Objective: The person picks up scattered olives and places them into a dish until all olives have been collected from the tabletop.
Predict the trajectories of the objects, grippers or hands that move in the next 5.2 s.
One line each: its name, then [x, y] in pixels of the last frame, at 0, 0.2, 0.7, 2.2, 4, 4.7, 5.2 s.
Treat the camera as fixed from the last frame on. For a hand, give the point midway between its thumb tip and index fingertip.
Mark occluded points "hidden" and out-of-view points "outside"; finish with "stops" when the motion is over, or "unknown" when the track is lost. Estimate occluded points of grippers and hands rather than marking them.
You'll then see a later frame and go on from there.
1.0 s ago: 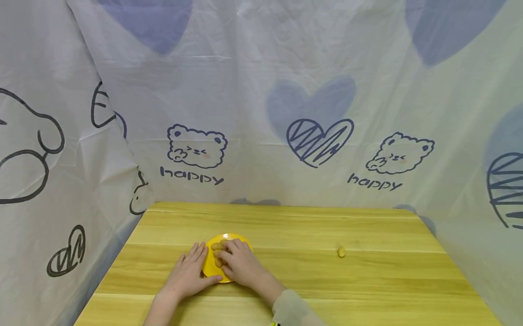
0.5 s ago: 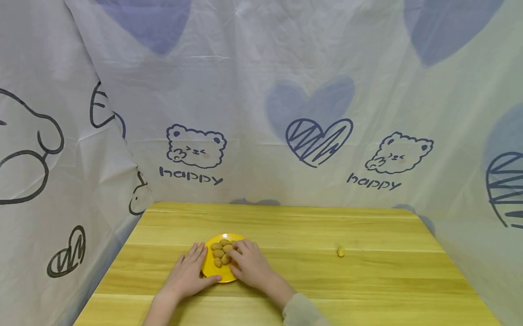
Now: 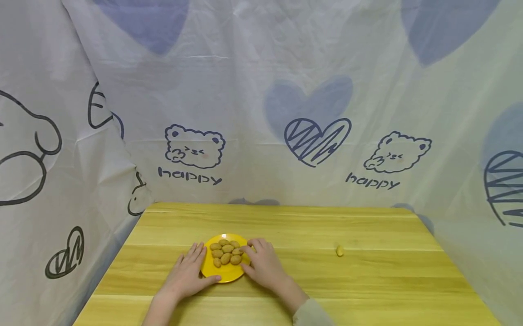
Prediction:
yellow-green olive: [340, 251] [340, 251] [340, 251] hidden [340, 250] [336, 243] [328, 240]
right hand: [240, 252] [245, 251] [258, 248] [315, 236] [332, 243] [328, 237] [320, 235]

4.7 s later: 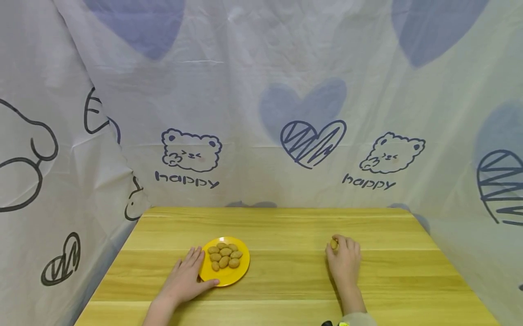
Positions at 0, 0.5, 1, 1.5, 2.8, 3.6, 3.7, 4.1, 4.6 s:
yellow-green olive: [333, 244] [326, 241] [314, 242] [299, 244] [255, 264] [236, 270] [234, 270] [229, 271] [226, 272]
right hand: [325, 238] [318, 236] [307, 236] [292, 238] [250, 257] [232, 263] [230, 264] [225, 266] [223, 267]

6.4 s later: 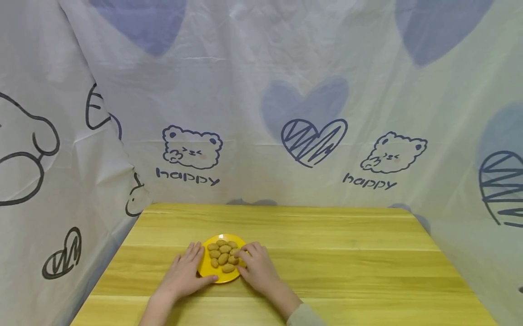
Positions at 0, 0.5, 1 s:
left hand: [212, 255] [213, 245] [225, 233]
right hand: [236, 256] [249, 249] [266, 240]

